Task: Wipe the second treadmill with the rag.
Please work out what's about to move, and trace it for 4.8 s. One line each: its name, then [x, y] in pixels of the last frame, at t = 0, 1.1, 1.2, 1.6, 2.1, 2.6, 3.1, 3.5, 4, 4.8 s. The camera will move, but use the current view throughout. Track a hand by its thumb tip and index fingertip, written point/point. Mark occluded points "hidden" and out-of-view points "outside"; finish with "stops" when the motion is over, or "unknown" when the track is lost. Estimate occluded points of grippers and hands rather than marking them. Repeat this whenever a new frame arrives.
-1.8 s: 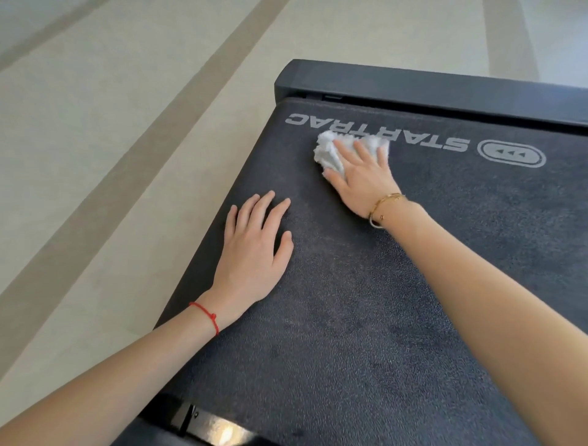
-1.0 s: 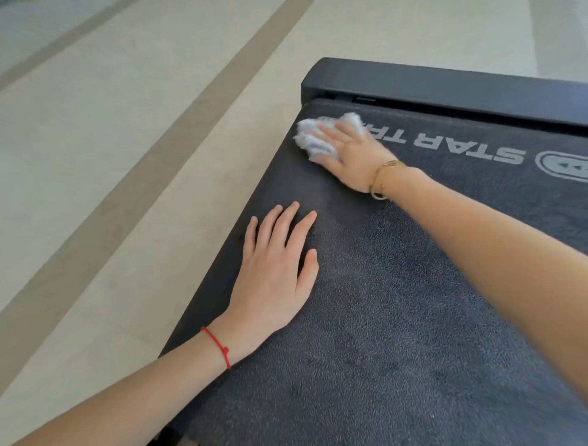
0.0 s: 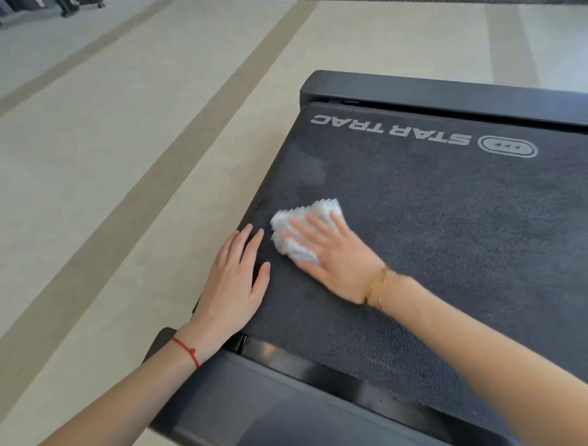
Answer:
white cleaning rag: [305, 228] [274, 185] [274, 191] [305, 157] [319, 285] [329, 292] [363, 307] [398, 246] [439, 177] [375, 128]
left hand: [263, 263]/[257, 232] [259, 264]/[254, 236] [259, 264]/[255, 235] [260, 264]/[257, 234] [258, 267]/[255, 236] [257, 266]/[255, 237] [324, 236]/[327, 208] [342, 216]/[344, 190] [351, 202]/[352, 177] [353, 202]/[352, 178]
right hand: [301, 257]/[289, 227] [267, 209]/[258, 184] [273, 212]/[259, 188] [293, 174]/[295, 151] [323, 316]/[304, 277] [334, 318]/[316, 283] [366, 337]/[345, 296] [382, 275]/[378, 243] [419, 183]/[428, 162] [361, 136]/[361, 117]

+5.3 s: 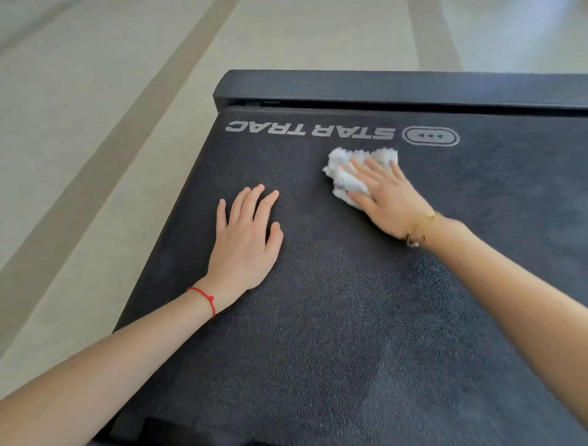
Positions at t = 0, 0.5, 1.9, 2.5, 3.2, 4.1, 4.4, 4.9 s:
white cleaning rag: [359, 173] [371, 263] [395, 359] [426, 206] [436, 118] [495, 280] [455, 387] [513, 391]
left hand: [273, 222]/[271, 193] [273, 221]/[270, 192] [369, 231]/[366, 196] [370, 230]/[364, 193] [371, 228]/[364, 195] [381, 238]/[375, 205] [407, 244]/[404, 212] [426, 250]/[422, 215]
right hand: [352, 190]/[346, 158] [359, 294]/[349, 251] [399, 399]/[379, 344] [425, 225]/[411, 194] [422, 121]/[426, 108] [481, 313]/[468, 268] [464, 427]/[437, 373] [508, 436]/[480, 370]

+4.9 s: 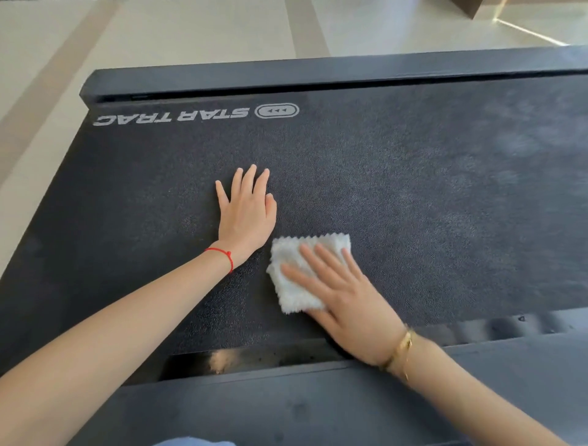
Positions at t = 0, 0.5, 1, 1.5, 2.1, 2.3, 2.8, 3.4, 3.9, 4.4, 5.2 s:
white cleaning rag: [310, 270] [373, 204] [338, 273] [377, 199] [313, 111] [333, 102] [370, 161] [382, 264] [464, 224] [486, 233] [500, 186]
left hand: [267, 194]/[264, 168] [268, 193]/[265, 169] [301, 182]/[302, 160] [322, 167]/[320, 145] [325, 169]/[320, 144] [324, 170]/[320, 144] [326, 170]/[321, 146] [325, 170]/[321, 148] [370, 195]/[369, 168] [412, 192]/[408, 165] [411, 192]/[404, 166]
right hand: [308, 300]/[289, 262] [359, 228]/[352, 198] [343, 301]/[325, 263] [370, 221]/[359, 192] [304, 121]/[300, 105] [328, 108]/[327, 92] [365, 179]/[358, 157] [373, 294]/[362, 254] [448, 240]/[452, 209] [486, 252]/[478, 220] [487, 204]/[477, 179]

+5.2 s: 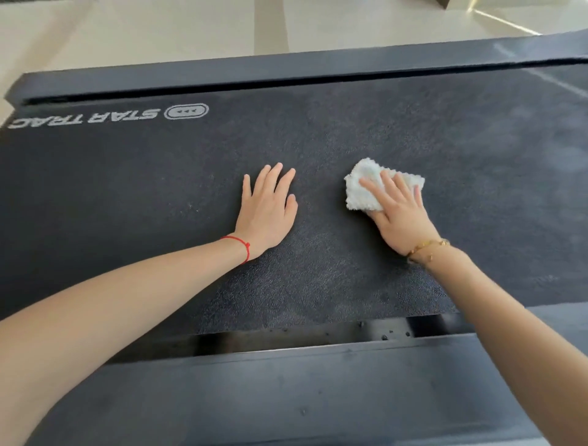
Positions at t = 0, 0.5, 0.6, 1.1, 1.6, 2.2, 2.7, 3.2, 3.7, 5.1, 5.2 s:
white cleaning rag: [382, 187] [347, 259] [393, 237] [299, 297] [393, 248] [457, 242] [465, 182] [427, 145] [398, 163] [405, 87] [399, 101]
left hand: [290, 193]/[289, 167] [289, 194]/[289, 168] [289, 194]/[289, 168] [288, 195]/[288, 170] [295, 196]/[297, 171] [347, 197]/[344, 169] [350, 181]/[339, 154] [349, 177]/[339, 150] [348, 178]/[336, 151] [348, 176]/[329, 150] [347, 177]/[329, 151]
right hand: [369, 206]/[363, 180] [345, 284]/[335, 244] [384, 263]/[380, 226] [293, 323]/[278, 281] [376, 270]/[369, 232] [431, 257]/[434, 223] [455, 197]/[451, 169] [422, 160]/[416, 132] [405, 177]/[388, 148] [400, 99]/[392, 83] [395, 113]/[384, 92]

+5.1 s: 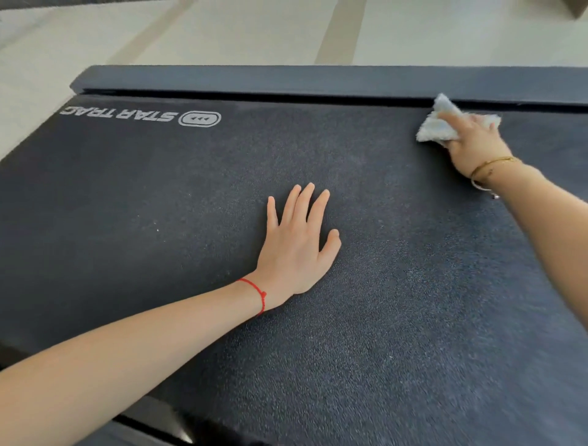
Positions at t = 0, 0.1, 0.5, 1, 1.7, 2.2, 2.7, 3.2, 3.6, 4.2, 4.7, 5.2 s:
white cleaning rag: [456, 123] [437, 141] [456, 234] [411, 395] [478, 441] outside outside outside outside [522, 136] [575, 123] [572, 263]
left hand: [332, 229]/[321, 191] [332, 229]/[322, 192] [332, 229]/[323, 193] [342, 235]/[341, 201] [457, 280]/[459, 236] [476, 282]/[475, 237] [482, 266]/[474, 222] [483, 265]/[473, 222] [482, 267]/[475, 225] [483, 235]/[475, 196] stops
right hand: [445, 138]/[440, 116] [427, 156]/[419, 127] [461, 260]/[442, 219] [422, 434]/[396, 369] outside/[462, 403] outside/[577, 396] outside outside outside/[568, 270] [516, 154]/[504, 127] [566, 140]/[565, 106] outside/[554, 243]

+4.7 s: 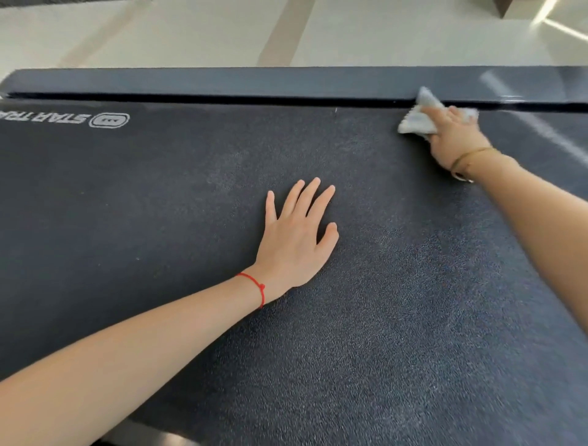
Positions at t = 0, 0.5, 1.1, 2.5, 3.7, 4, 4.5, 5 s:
white cleaning rag: [435, 116] [390, 242] [353, 381] outside [574, 147] [515, 128] [567, 123] outside
left hand: [330, 221]/[329, 184] [329, 222]/[329, 186] [327, 223]/[326, 192] [527, 288]/[525, 243] [486, 222]/[475, 182] stops
right hand: [428, 132]/[426, 101] [405, 266]/[374, 225] [364, 416]/[335, 350] outside [567, 166]/[561, 126] [516, 143]/[504, 111] [564, 138]/[552, 105] outside

